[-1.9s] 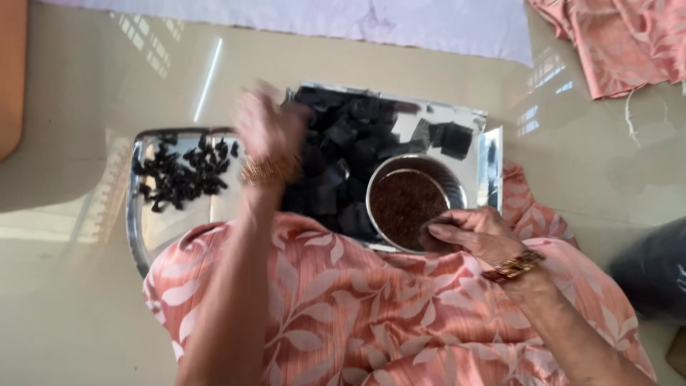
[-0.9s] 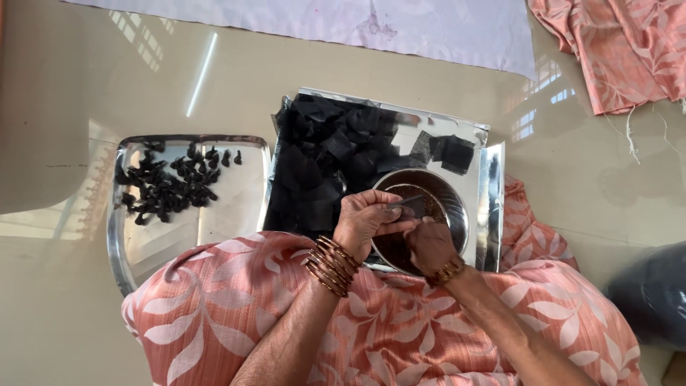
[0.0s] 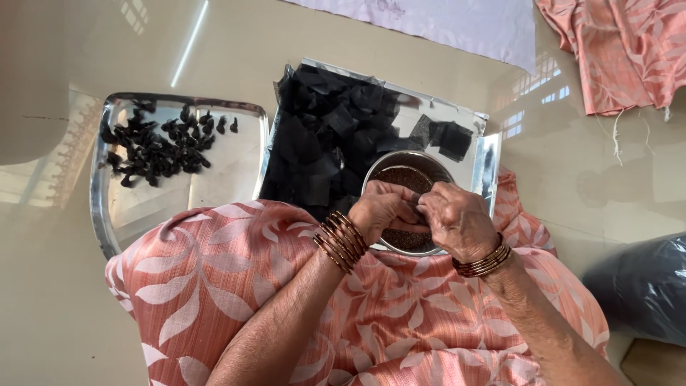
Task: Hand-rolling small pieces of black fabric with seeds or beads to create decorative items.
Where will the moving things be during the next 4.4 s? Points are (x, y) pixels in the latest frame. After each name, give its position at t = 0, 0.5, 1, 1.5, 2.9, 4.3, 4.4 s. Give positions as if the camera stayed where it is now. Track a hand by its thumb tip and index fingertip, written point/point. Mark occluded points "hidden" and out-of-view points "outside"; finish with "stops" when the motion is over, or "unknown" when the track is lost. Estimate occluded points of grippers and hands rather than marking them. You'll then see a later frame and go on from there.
small black fabric piece: (417, 210) (424, 209) (423, 214) (424, 216) (428, 215) (436, 212) (441, 215)
left hand: (413, 212)/(424, 203) (411, 211)/(412, 206) (406, 209)/(408, 208) (413, 201)/(417, 199) (409, 201)/(411, 206) (430, 209)/(425, 210) (433, 214)/(429, 213)
right hand: (422, 206)/(425, 205) (443, 194)/(453, 196) (434, 210)/(434, 211) (442, 212)/(436, 208) (422, 221)/(429, 214) (457, 220)/(447, 209) (459, 217)/(455, 221)

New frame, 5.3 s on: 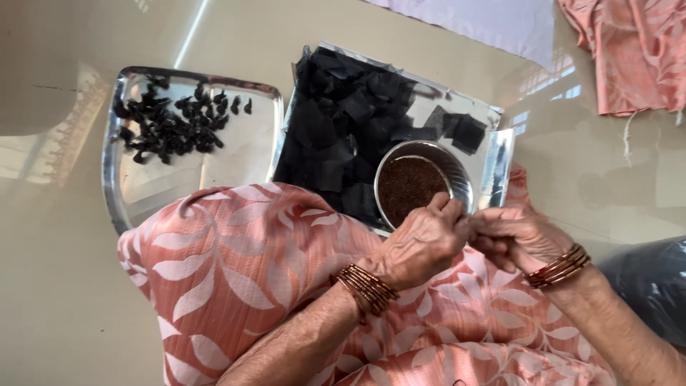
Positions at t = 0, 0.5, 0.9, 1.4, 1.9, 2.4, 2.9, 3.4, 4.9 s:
small black fabric piece: (469, 225) (452, 233) (479, 248) (464, 260) (475, 263) (463, 257) (477, 273) (476, 249) hidden
left hand: (452, 240)/(463, 223) (449, 238)/(447, 240) (448, 259)/(456, 245) (446, 245)/(455, 254) (449, 281)/(465, 266) (453, 254)/(453, 255) (470, 280)/(470, 276) (461, 251)/(466, 255) (320, 105)/(310, 114)
right hand: (481, 218)/(466, 231) (477, 255)/(461, 224) (478, 238)/(468, 255) (471, 288)/(467, 258) (470, 263)/(467, 277) (468, 270)/(467, 248) (484, 285)/(477, 272) (483, 242)/(475, 260) (374, 168)/(372, 167)

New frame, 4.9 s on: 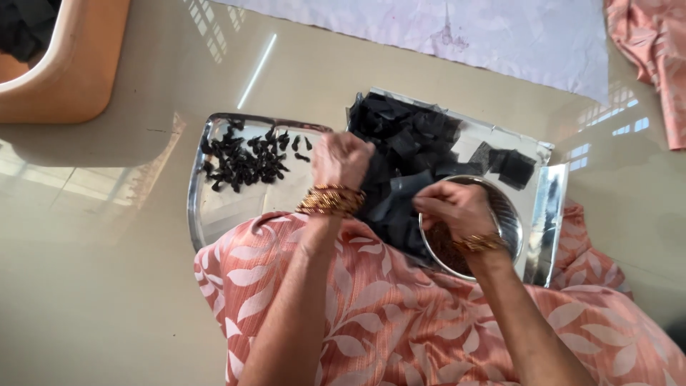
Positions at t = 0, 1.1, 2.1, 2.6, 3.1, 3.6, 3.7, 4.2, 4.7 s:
small black fabric piece: (409, 187) (414, 203) (471, 233) (471, 237) (480, 231) (476, 235) (476, 235) (479, 237) (476, 245)
left hand: (371, 145)/(362, 152) (414, 182)/(416, 188) (460, 233)/(467, 224) (469, 239)/(477, 230) (464, 239)/(471, 230) (464, 228)/(467, 230) (466, 227)/(469, 227) (466, 232)/(477, 225) (470, 247)/(483, 236)
right hand: (420, 200)/(418, 199) (422, 216)/(419, 218) (485, 225)/(481, 225) (490, 232)/(478, 229) (485, 238)/(482, 240) (481, 241)/(480, 238) (482, 242)/(480, 238) (496, 249)/(488, 237) (487, 245)/(484, 235)

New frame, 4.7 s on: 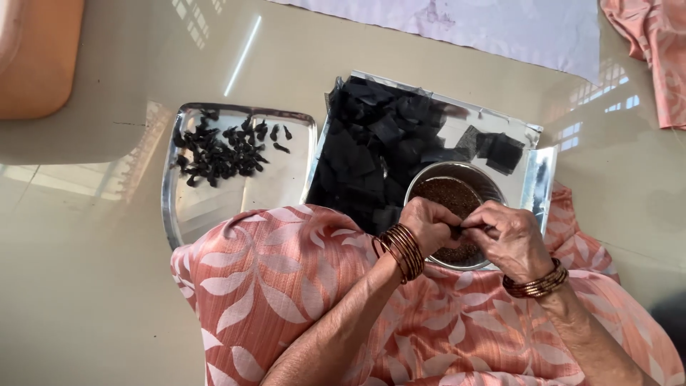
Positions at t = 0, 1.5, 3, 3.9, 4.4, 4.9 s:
small black fabric piece: (457, 231) (475, 234) (496, 236) (493, 259) (498, 258) (497, 278)
left hand: (451, 233)/(464, 221) (466, 228)/(464, 228) (485, 242)/(480, 238) (482, 255)/(480, 250) (486, 259)/(493, 259) (494, 280)/(498, 278)
right hand: (468, 230)/(465, 220) (479, 235)/(476, 227) (508, 246)/(496, 227) (513, 281)/(495, 246) (508, 264)/(503, 265) (510, 289)/(508, 280)

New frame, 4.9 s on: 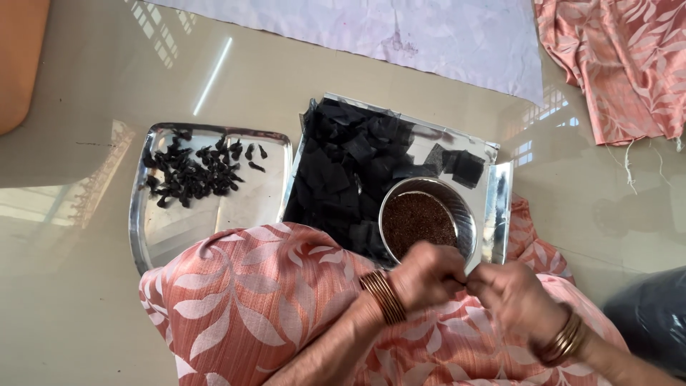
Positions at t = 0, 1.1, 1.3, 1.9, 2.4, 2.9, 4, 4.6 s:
small black fabric piece: (466, 283) (465, 270) (463, 275) (473, 283) (476, 292) (485, 272) (268, 139) (268, 139)
small black fabric piece: hidden hidden hidden hidden hidden hidden (420, 193) (425, 208)
left hand: (464, 285)/(467, 283) (447, 275)/(452, 273) (459, 275)/(461, 279) (454, 293)/(463, 279) (468, 290)/(471, 291) (462, 272)/(470, 266) (398, 183)/(407, 180) (418, 210)/(419, 207)
right hand: (478, 293)/(476, 285) (471, 270)/(476, 278) (488, 295)/(469, 266) (473, 278)/(474, 288) (502, 307)/(483, 284) (495, 258)/(494, 279) (431, 197)/(428, 200) (430, 240)/(430, 232)

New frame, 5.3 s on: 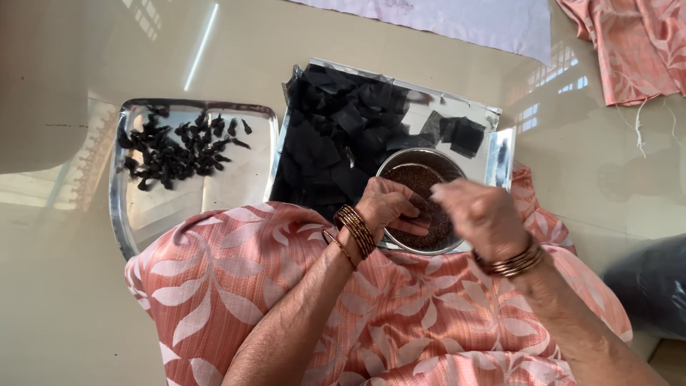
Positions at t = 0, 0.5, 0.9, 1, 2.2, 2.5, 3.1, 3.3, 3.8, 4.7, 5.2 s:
small black fabric piece: (419, 209) (426, 214) (427, 217) (427, 218) (430, 207) (437, 205) (442, 202) (439, 196) (440, 206) (449, 222) (448, 224)
left hand: (416, 208)/(423, 204) (409, 208)/(413, 207) (415, 207)/(417, 205) (414, 208)/(419, 206) (421, 200)/(416, 192) (427, 199)/(426, 200) (438, 199)/(433, 202) (435, 197)/(434, 200) (439, 204)/(434, 205) (441, 226)/(439, 222) (441, 224)/(437, 220)
right hand: (450, 206)/(448, 205) (440, 209)/(438, 210) (440, 213)/(435, 210) (441, 213)/(435, 209) (435, 210)/(427, 203) (441, 205)/(439, 199) (448, 198)/(446, 194) (448, 203)/(444, 192) (448, 212)/(438, 189) (455, 228)/(453, 221) (459, 224)/(456, 227)

